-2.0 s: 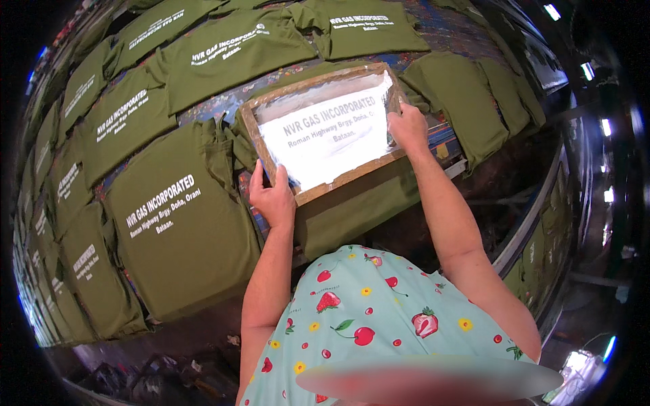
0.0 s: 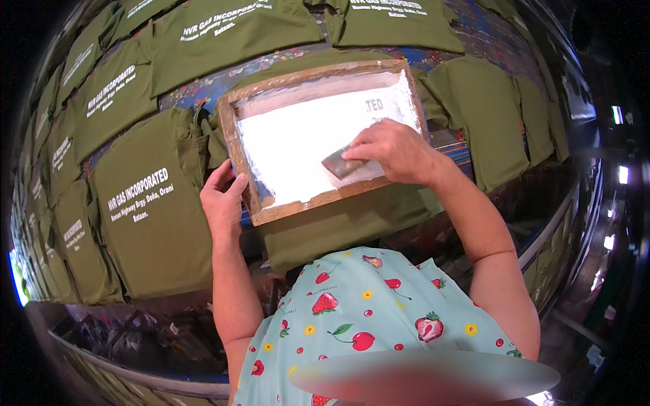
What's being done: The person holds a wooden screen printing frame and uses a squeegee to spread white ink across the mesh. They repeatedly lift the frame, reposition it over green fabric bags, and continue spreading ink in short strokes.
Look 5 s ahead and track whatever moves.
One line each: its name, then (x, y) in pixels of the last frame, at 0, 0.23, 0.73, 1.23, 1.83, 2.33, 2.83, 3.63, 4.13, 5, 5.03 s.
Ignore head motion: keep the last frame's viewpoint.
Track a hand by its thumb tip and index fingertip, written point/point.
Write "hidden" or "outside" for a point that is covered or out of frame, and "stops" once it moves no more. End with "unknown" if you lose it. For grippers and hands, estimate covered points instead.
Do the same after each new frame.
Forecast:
wooden screen printing frame: (323, 138) (327, 138) (316, 140) (318, 141) (324, 137) (324, 136) (324, 140) (320, 135) (324, 137) (324, 151) (324, 151)
paint-stained squeegee: (345, 161) (369, 107) (370, 150) (380, 95) (298, 173) (282, 94) (297, 145) (376, 160) (392, 177) stops
left hand: (244, 176)/(232, 162) (241, 176)/(231, 164) (233, 182)/(224, 171) (244, 176)/(237, 163) (256, 168)/(247, 154) (250, 170)/(239, 156) (235, 177)/(227, 168) (231, 176)/(223, 167) (242, 176)/(231, 168) (238, 189)/(225, 186) (238, 189)/(225, 186)
right hand: (375, 144)/(349, 149) (395, 104)/(373, 100) (401, 143)/(382, 139) (386, 111)/(385, 95) (322, 175)/(300, 168) (304, 94)/(285, 91) (312, 116)/(299, 129) (407, 158)/(392, 154) (425, 114)/(403, 97) (359, 26)/(323, 50) (359, 26)/(323, 50)

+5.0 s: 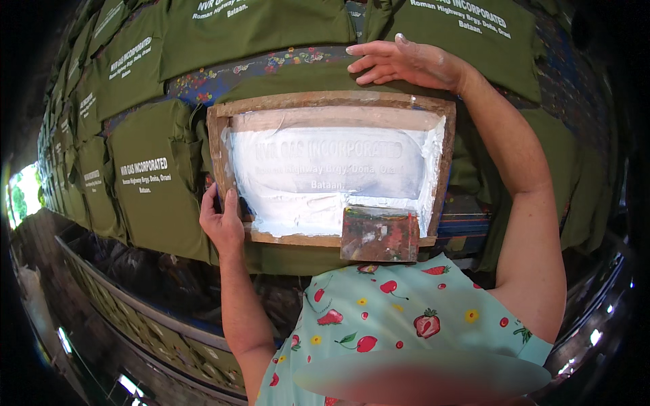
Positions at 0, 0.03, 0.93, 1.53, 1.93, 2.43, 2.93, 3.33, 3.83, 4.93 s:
wooden screen printing frame: (331, 167) (331, 168) (324, 163) (373, 159) (503, 196) (517, 188) stops
left hand: (230, 190)/(220, 182) (230, 191)/(221, 182) (225, 188)/(211, 178) (223, 198)/(211, 184) (411, 230)/(397, 205) (461, 214)/(453, 188) (461, 205)/(454, 178) stops
right hand: (398, 37)/(351, 54) (398, 38)/(350, 54) (487, 162)/(469, 140) (483, 209)/(475, 187) (548, 217)/(543, 206) (550, 207)/(547, 197) (547, 209)/(546, 196) stops

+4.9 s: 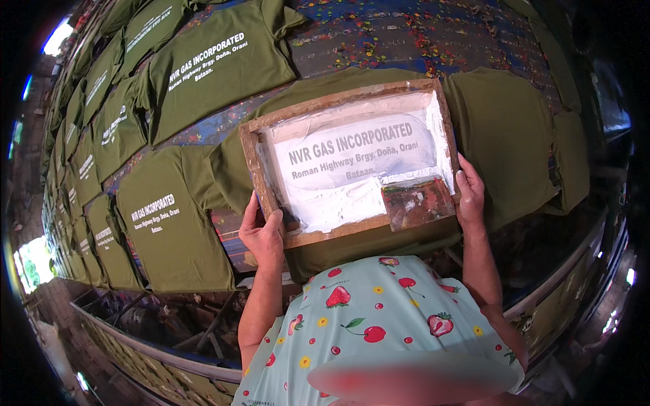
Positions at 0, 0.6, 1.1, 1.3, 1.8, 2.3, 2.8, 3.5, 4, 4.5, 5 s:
wooden screen printing frame: (351, 160) (349, 160) (351, 160) (348, 157) (347, 154) (355, 144) (357, 142) (345, 166) stops
left hand: (277, 210)/(256, 188) (276, 210)/(256, 188) (278, 209)/(258, 186) (275, 210)/(256, 187) (272, 211)/(253, 186) (286, 195)/(265, 174) (288, 187)/(265, 168) (221, 304)/(201, 298) (225, 401)/outside (186, 363)/(181, 362) (223, 270)/(187, 256)
right hand: (457, 171)/(454, 153) (456, 172)/(453, 154) (457, 169)/(454, 152) (452, 170)/(450, 153) (449, 170)/(448, 153) (458, 156)/(454, 139) (461, 137)/(455, 125) (469, 107)/(465, 83) (387, 125)/(371, 94) (443, 218)/(433, 195) (467, 243)/(467, 228)

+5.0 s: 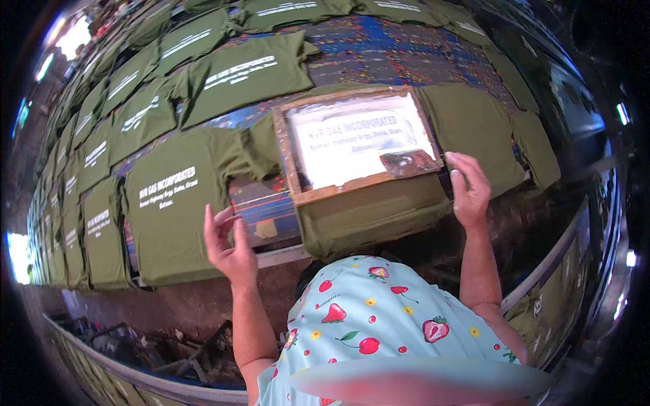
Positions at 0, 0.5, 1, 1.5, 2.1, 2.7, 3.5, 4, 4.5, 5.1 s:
paint-stained squeegee: (409, 162) (401, 163) (385, 148) (339, 137) (335, 175) (368, 158) (393, 158) (387, 112) (328, 167) (318, 141)
left hand: (242, 223)/(208, 206) (319, 206)/(275, 173) (321, 204)/(278, 173) (322, 205)/(279, 170) (324, 207)/(282, 168) (323, 207)/(280, 170) (321, 206)/(276, 169) (322, 203)/(281, 167) stops
right hand: (454, 172)/(450, 157) (418, 172)/(407, 160) (408, 153)/(395, 147) (363, 130)/(348, 127) (361, 170)/(343, 168) (389, 157)/(374, 155) (411, 159)/(398, 154) (390, 124)/(390, 116) (352, 166)/(335, 161) (337, 129)/(324, 132)

